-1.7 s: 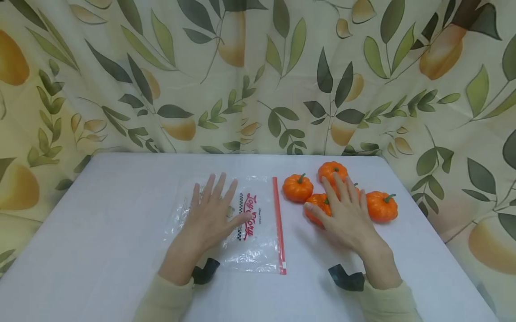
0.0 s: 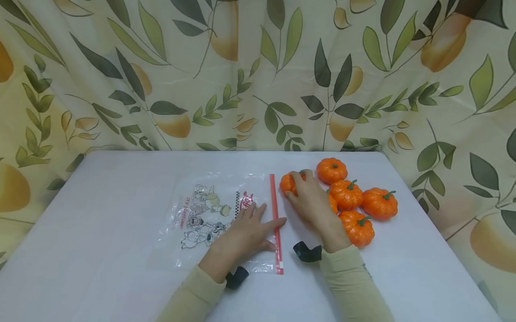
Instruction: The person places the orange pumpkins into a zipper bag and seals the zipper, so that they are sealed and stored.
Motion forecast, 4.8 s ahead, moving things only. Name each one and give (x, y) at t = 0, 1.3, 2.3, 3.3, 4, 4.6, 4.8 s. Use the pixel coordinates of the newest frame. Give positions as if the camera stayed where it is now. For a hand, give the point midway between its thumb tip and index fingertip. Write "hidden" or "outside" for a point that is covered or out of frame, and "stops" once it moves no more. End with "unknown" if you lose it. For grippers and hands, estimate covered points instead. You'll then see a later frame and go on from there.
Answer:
small orange pumpkin: (293, 185) (287, 186) (275, 200) (272, 200) (269, 197) (263, 197) (262, 197)
left hand: (289, 233) (283, 248) (278, 231) (282, 240) (284, 244) (285, 233) (287, 231)
right hand: (298, 184) (293, 186) (279, 203) (279, 202) (283, 195) (278, 195) (279, 197)

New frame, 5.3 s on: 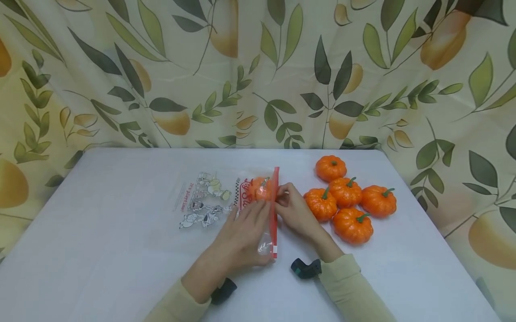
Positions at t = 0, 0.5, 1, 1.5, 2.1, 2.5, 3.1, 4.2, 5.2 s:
small orange pumpkin: (261, 190) (256, 185) (248, 183) stops
small orange pumpkin: (321, 204) (321, 204) (321, 204) (321, 204) (317, 204) (301, 200) (295, 200) (282, 195) (277, 195)
left hand: (282, 229) (281, 226) (281, 228) (283, 229) (276, 232) (277, 233) (278, 233) (282, 237) (283, 239)
right hand: (282, 198) (280, 195) (283, 192) (309, 188) (318, 203) (306, 195) (303, 197) (295, 195) (293, 194)

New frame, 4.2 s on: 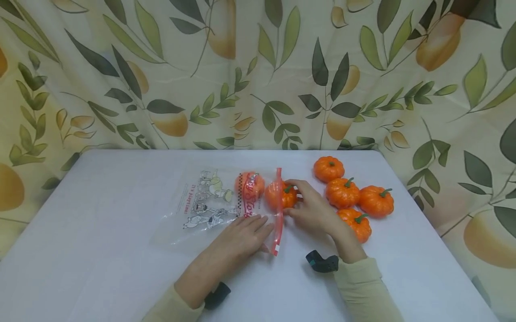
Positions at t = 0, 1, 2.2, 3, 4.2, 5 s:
small orange pumpkin: (281, 196) (276, 196) (265, 192) (259, 192) stops
right hand: (293, 196) (292, 194) (288, 198) (285, 202) (315, 193) (343, 217)

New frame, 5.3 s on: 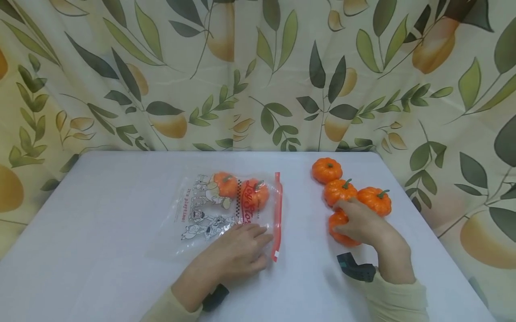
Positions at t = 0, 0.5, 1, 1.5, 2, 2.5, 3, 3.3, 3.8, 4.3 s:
small orange pumpkin: (347, 228) (333, 225) (324, 220) (319, 216) (315, 215) (311, 212) (296, 210) (292, 210) (287, 208) (283, 201)
left hand: (280, 245) (277, 241) (282, 247) (295, 249) (288, 244) (285, 240) (284, 241) (285, 247) stops
right hand: (342, 221) (328, 219) (326, 217) (321, 212) (320, 211) (318, 211) (303, 208) (298, 210) (297, 207) (296, 203)

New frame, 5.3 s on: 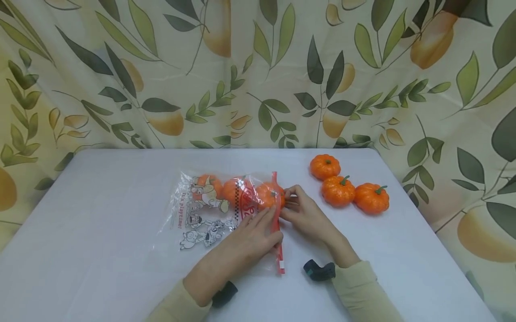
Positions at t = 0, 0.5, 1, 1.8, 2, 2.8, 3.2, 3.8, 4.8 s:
small orange pumpkin: (269, 197) (262, 195) (258, 192) (254, 191) (253, 190) (262, 188) stops
right hand: (290, 204) (286, 203) (281, 207) (282, 207) (282, 208) (288, 210) (296, 207) (306, 199) (344, 185)

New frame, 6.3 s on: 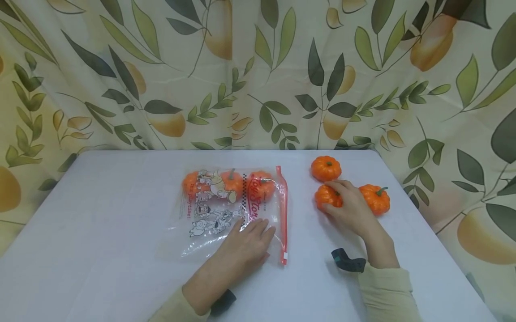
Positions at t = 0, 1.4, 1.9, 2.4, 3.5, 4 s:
small orange pumpkin: (331, 199) (295, 210) (290, 217) (282, 223) (276, 223) (274, 223)
left hand: (281, 242) (282, 232) (284, 236) (287, 236) (294, 225) (293, 225)
right hand: (333, 195) (300, 207) (305, 208) (297, 215) (294, 215) (294, 219)

